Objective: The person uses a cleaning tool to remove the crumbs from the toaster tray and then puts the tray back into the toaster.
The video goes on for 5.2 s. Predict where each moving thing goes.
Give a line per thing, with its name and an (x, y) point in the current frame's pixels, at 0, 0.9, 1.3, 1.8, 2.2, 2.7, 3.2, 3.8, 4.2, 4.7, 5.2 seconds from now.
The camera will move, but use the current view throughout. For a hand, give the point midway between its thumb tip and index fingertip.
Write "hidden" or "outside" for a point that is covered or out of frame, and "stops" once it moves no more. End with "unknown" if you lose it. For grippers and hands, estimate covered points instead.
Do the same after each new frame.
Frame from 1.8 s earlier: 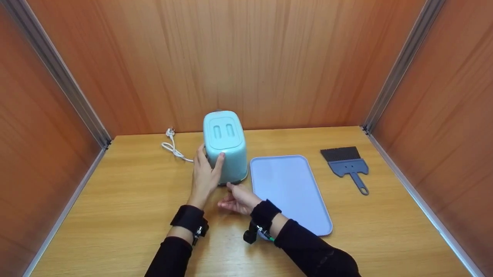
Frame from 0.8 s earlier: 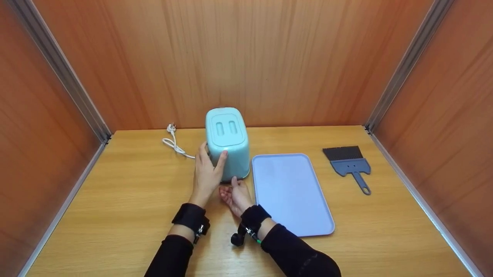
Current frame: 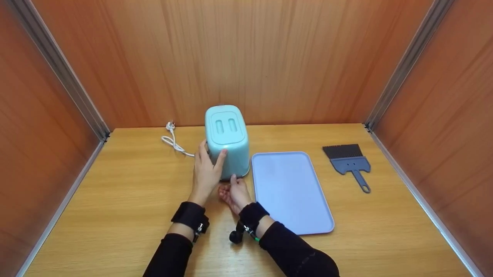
right hand: (228, 178) (229, 178) (228, 179) (229, 179) (227, 181) (227, 183) (229, 183) (230, 184) (231, 186) (231, 189) (231, 193)

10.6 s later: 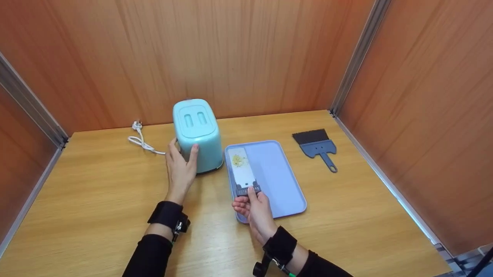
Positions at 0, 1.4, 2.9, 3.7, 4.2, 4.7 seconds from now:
metal crumb tray with dark handle: (243, 170) (250, 151) (247, 151) (245, 156) (242, 160) (244, 163)
left hand: (182, 141) (238, 159) (239, 162) (234, 166) (229, 167) (229, 170)
right hand: (244, 191) (247, 171) (236, 173) (238, 182) (271, 171) (308, 156)

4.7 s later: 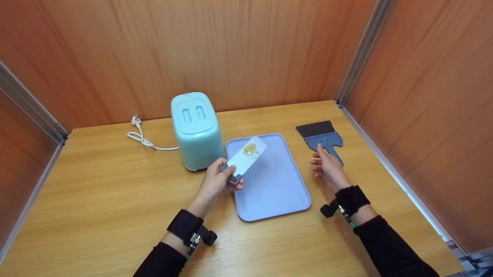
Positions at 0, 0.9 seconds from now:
right hand: (313, 150) (330, 154)

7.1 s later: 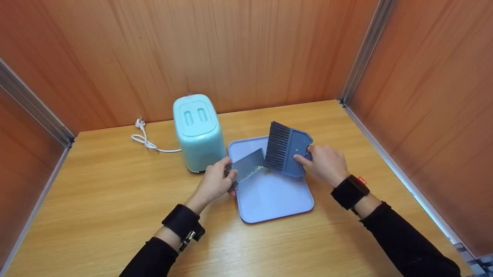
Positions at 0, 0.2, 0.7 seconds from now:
blue-gray hand brush: (291, 150) (294, 148) (293, 138)

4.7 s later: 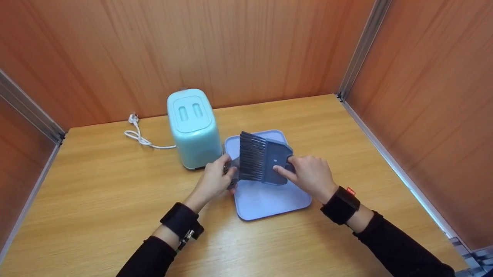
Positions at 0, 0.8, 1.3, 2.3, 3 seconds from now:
metal crumb tray with dark handle: (236, 168) (246, 163) (245, 164) (248, 161) (248, 160)
blue-gray hand brush: (267, 160) (288, 146) (284, 143) (291, 144) (288, 151)
right hand: (279, 171) (299, 157) (298, 157) (301, 155) (299, 160)

